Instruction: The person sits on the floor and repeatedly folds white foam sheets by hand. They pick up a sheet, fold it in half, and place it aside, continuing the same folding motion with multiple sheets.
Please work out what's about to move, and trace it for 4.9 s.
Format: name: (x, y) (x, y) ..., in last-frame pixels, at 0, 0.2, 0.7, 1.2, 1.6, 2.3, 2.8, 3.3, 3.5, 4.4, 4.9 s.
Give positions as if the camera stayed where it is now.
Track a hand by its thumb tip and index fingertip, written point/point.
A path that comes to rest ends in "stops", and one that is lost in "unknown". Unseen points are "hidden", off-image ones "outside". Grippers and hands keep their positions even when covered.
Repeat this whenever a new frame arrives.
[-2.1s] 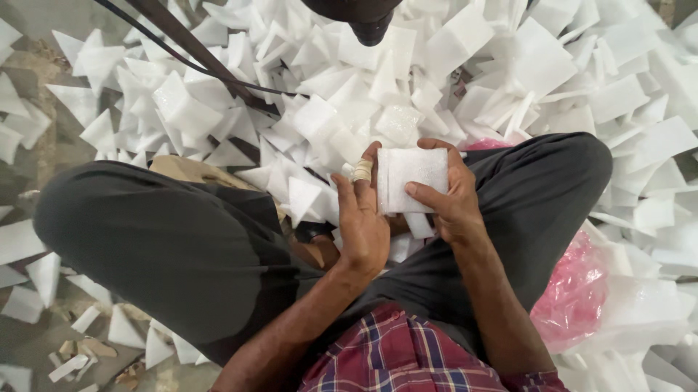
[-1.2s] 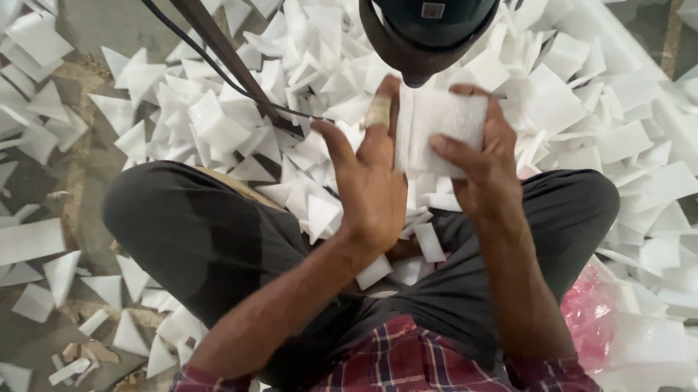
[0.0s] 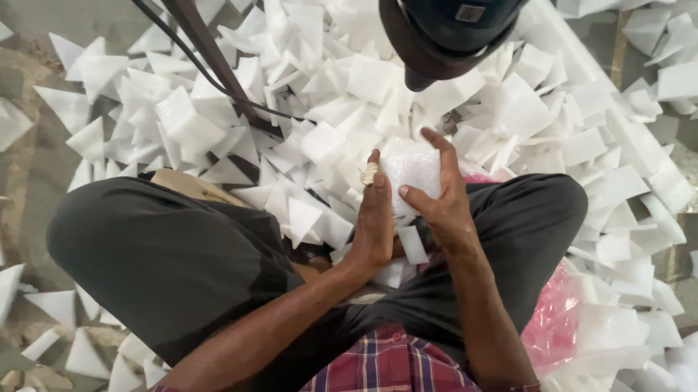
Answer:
white foam corner piece: (411, 180) (400, 165) (393, 107) (414, 136) (449, 168) (451, 187) (449, 188) (445, 191) (443, 194) (422, 116) (438, 196)
left hand: (381, 177)/(373, 152) (373, 170)/(368, 149) (355, 116)/(353, 100) (395, 154)/(368, 118) (433, 198)/(408, 143) (418, 204)/(415, 151) (418, 199)/(418, 149) (419, 210)/(423, 194) (401, 202)/(406, 176) (405, 130)/(385, 75) (435, 223)/(425, 160)
right hand: (405, 189)/(426, 131) (395, 180)/(428, 123) (385, 132)/(412, 82) (435, 185)/(441, 146) (473, 198)/(478, 180) (462, 194)/(487, 156) (456, 196)/(476, 161) (446, 196)/(465, 163) (442, 196)/(459, 163) (419, 103)/(426, 63) (444, 182)/(448, 168)

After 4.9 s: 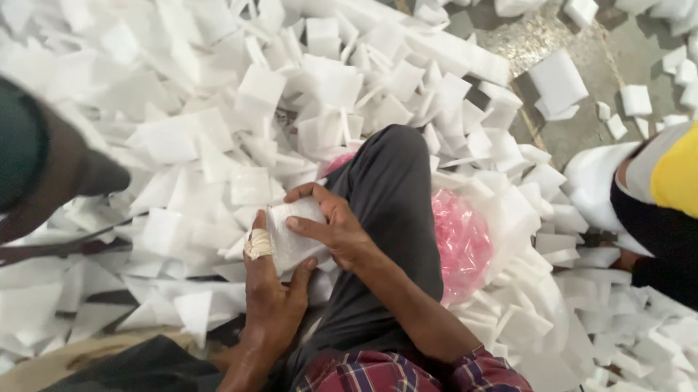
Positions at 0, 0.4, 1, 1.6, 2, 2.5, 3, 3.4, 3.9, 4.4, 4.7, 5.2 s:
white foam corner piece: (294, 234) (310, 225) (321, 228) (308, 245) (319, 230) (290, 231) (230, 214) (229, 216) (305, 252) (327, 271) (329, 267) (295, 259)
left hand: (310, 258)/(257, 214) (322, 252)/(282, 204) (329, 254)/(285, 210) (317, 234)/(297, 195) (317, 251)/(303, 213) (299, 260)/(248, 223) (241, 252)/(213, 234) (225, 254)/(199, 238) (278, 256)/(275, 233) (291, 254)/(308, 253) (290, 259)/(304, 252) (246, 259)/(249, 241)
right hand: (288, 220)/(287, 199) (318, 207)/(308, 193) (331, 225)/(334, 186) (300, 244)/(306, 216) (307, 232)/(313, 208) (306, 224)/(295, 191) (268, 234)/(251, 235) (269, 234)/(249, 243) (344, 266)/(335, 260) (355, 252)/(352, 216) (345, 248)/(339, 221) (296, 221)/(287, 214)

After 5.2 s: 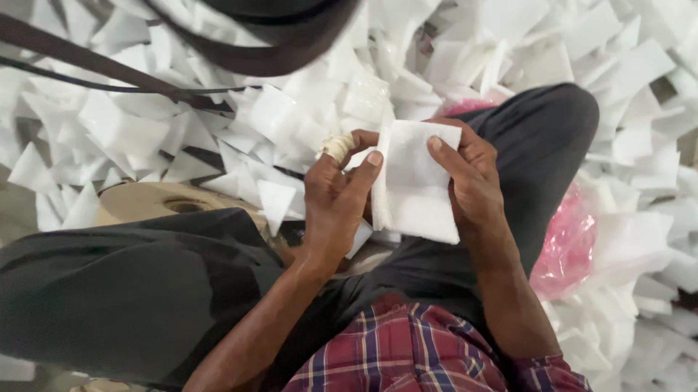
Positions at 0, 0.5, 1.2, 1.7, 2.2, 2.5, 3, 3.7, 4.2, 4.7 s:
white foam corner piece: (417, 180) (344, 136) (415, 190) (458, 244) hidden hidden hidden hidden hidden hidden
small white foam square: hidden hidden hidden hidden hidden hidden hidden (346, 137) (345, 159) (373, 133)
left hand: (377, 155)/(381, 139) (282, 104)/(275, 72) (387, 162)/(389, 144) (394, 182)/(383, 169) (376, 219)/(379, 213) (387, 236)/(386, 226) (371, 184)/(368, 158) (351, 163)/(327, 128) (357, 173)/(346, 163) (331, 147)/(317, 141)
right hand: (433, 141)/(423, 129) (354, 67)/(342, 52) (463, 179)/(461, 148) (476, 206)/(461, 189) outside (380, 118)/(396, 74) (386, 130)/(388, 93) (361, 168)/(349, 115) (365, 184)/(336, 143) (384, 128)/(376, 105)

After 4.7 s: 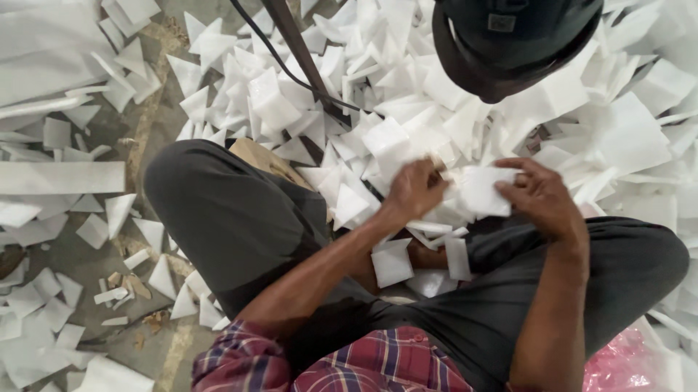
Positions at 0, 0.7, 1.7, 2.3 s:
small white foam square: (487, 189) (491, 193) (518, 205) (477, 188)
white foam offcut: (386, 139) (349, 142) (401, 137) hidden
left hand: (445, 183)/(435, 174) (366, 147)/(333, 145) (405, 175)/(403, 165) (200, 182)/(203, 164)
right hand: (500, 190)/(501, 169) (478, 203)/(498, 155) (527, 193)/(528, 174) (475, 206)/(484, 165)

